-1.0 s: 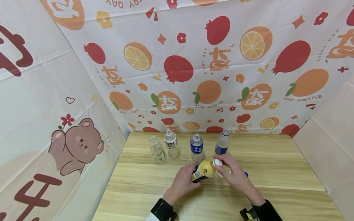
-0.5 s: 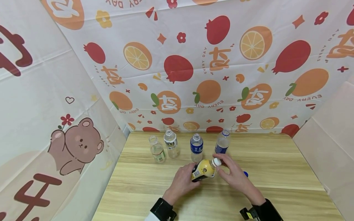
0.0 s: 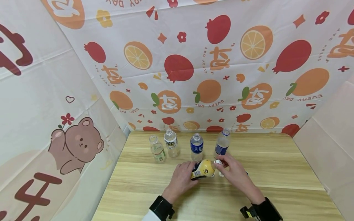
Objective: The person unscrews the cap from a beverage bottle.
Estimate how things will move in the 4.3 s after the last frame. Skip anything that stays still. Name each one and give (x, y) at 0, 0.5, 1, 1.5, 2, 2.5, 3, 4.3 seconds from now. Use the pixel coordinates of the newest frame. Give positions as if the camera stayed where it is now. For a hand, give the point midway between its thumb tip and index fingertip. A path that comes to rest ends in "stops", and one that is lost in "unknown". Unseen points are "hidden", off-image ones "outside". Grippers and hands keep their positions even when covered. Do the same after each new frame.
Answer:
yellow and black labeled bottle: (204, 169) (199, 169) (197, 168) (195, 168) (195, 168) (195, 168) (194, 168) (184, 159)
white bottle cap: (218, 163) (224, 161) (242, 161) (251, 167) (255, 172) (255, 175) stops
left hand: (196, 175) (194, 175) (192, 175) (191, 174) (190, 174) (190, 174) (190, 175) (184, 162)
right hand: (214, 163) (221, 163) (240, 162) (250, 169) (254, 175) (255, 179) (255, 179) (256, 170)

